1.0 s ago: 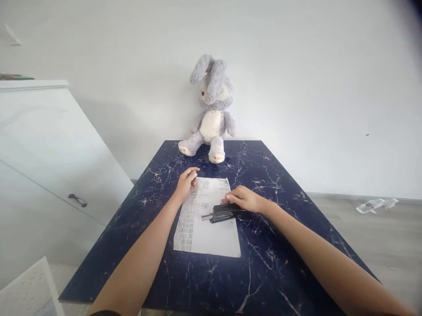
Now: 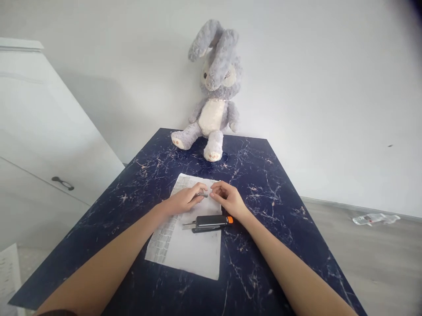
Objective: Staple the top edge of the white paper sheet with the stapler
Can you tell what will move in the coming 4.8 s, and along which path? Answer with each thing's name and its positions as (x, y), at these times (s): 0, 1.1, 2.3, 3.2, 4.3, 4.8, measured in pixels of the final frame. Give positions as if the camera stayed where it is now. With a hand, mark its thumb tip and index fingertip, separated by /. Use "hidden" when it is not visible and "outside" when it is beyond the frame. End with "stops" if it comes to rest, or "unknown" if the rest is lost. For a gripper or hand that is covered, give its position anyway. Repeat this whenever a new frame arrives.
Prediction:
black stapler with orange button: (211, 223) (211, 223) (211, 223) (211, 223) (222, 186) (220, 187)
silver staple strip: (204, 195) (216, 186) (211, 191) (199, 180) (191, 172) (201, 180)
silver staple strip: (198, 195) (192, 187) hidden (169, 175) stops
left hand: (203, 198)/(208, 193) (203, 192)/(203, 186) (171, 175)/(174, 171) (199, 183)/(199, 187) (188, 171)/(193, 173) (200, 181)/(203, 183)
right hand: (210, 195)/(211, 192) (218, 186)/(219, 187) (214, 195)/(215, 192) (220, 208)/(210, 199) (223, 188)/(225, 178) (220, 187)/(223, 180)

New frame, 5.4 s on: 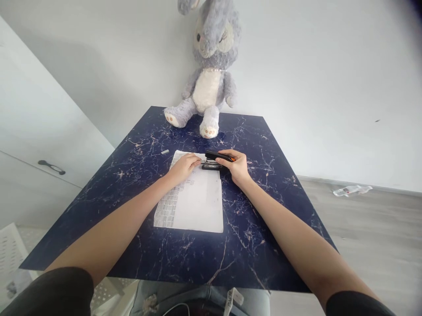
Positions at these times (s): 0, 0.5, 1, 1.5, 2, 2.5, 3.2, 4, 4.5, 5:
black stapler with orange button: (217, 161) (217, 161) (218, 161) (218, 162) (217, 165) (218, 164) (220, 162) (221, 161) (218, 164) (211, 167)
left hand: (202, 161)/(203, 165) (200, 161)/(201, 166) (200, 159)/(202, 163) (203, 163)/(201, 169) (202, 166)/(199, 172) (204, 167)/(200, 173) (203, 169)/(208, 164) (200, 163)/(205, 164) (202, 164)/(200, 161) (202, 168)/(200, 160)

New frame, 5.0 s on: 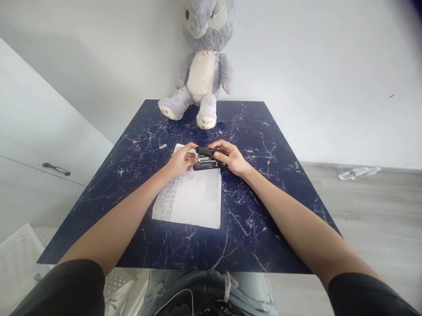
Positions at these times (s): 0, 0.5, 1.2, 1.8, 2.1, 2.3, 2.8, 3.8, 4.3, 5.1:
black stapler with orange button: (209, 159) (223, 141) (229, 142) (204, 169) (200, 178) (200, 178) (202, 172) (204, 167) (204, 167) (207, 154)
left hand: (200, 160)/(198, 153) (198, 164)/(200, 161) (206, 171)/(210, 155) (187, 152)/(194, 147) (179, 150)/(185, 147) (165, 148)/(169, 140) (163, 149)/(168, 145) (184, 143)/(189, 146) (181, 141)/(188, 146) (191, 146)/(195, 144)
right hand: (215, 155)/(212, 149) (232, 136)/(230, 134) (242, 131)/(237, 135) (208, 171)/(206, 160) (205, 184)/(197, 172) (204, 184)/(194, 175) (206, 177)/(198, 169) (220, 164)/(206, 161) (210, 167)/(200, 159) (216, 156)/(203, 151)

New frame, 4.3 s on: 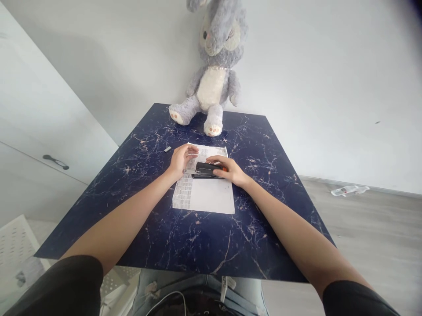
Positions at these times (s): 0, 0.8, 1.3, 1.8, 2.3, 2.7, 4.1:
black stapler with orange button: (210, 171) (214, 159) (212, 166) (210, 168) (209, 169) (209, 168) (224, 180)
white printed paper sheet: (204, 181) (204, 181) (204, 181) (201, 181) (201, 182) (201, 181) (212, 191)
left hand: (190, 145)/(195, 150) (199, 150)/(203, 149) (189, 145)/(187, 142) (204, 153)/(196, 146) (206, 154)/(200, 147) (202, 152)/(198, 145) (192, 153)/(199, 151)
right hand: (216, 172)/(207, 163) (222, 162)/(211, 157) (211, 170)/(215, 167) (214, 166)/(207, 156) (212, 170)/(201, 159) (214, 165)/(206, 153) (218, 165)/(215, 164)

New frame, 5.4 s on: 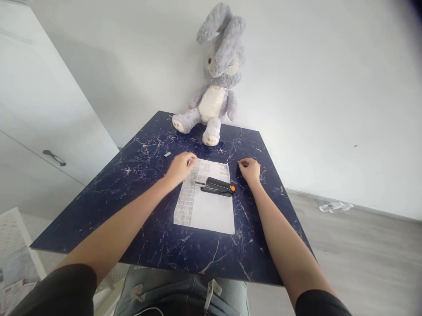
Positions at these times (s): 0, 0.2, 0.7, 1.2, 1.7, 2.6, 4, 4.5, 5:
black stapler with orange button: (218, 186) (218, 186) (218, 186) (222, 174) (218, 173) stops
silver staple strip: (167, 154) (167, 154) (174, 154) (193, 158) hidden hidden hidden hidden hidden
left hand: (194, 161)/(197, 161) (169, 155)/(163, 152) (172, 154)/(173, 155) (190, 160)/(193, 161) (200, 168)/(201, 171) (201, 171)/(202, 171) (195, 172)/(196, 171) (195, 171)/(194, 172) (203, 173)/(202, 175)
right hand: (240, 163)/(239, 164) (240, 160)/(239, 162) (235, 185)/(219, 173) (224, 175)/(220, 167) (217, 174)/(214, 165) stops

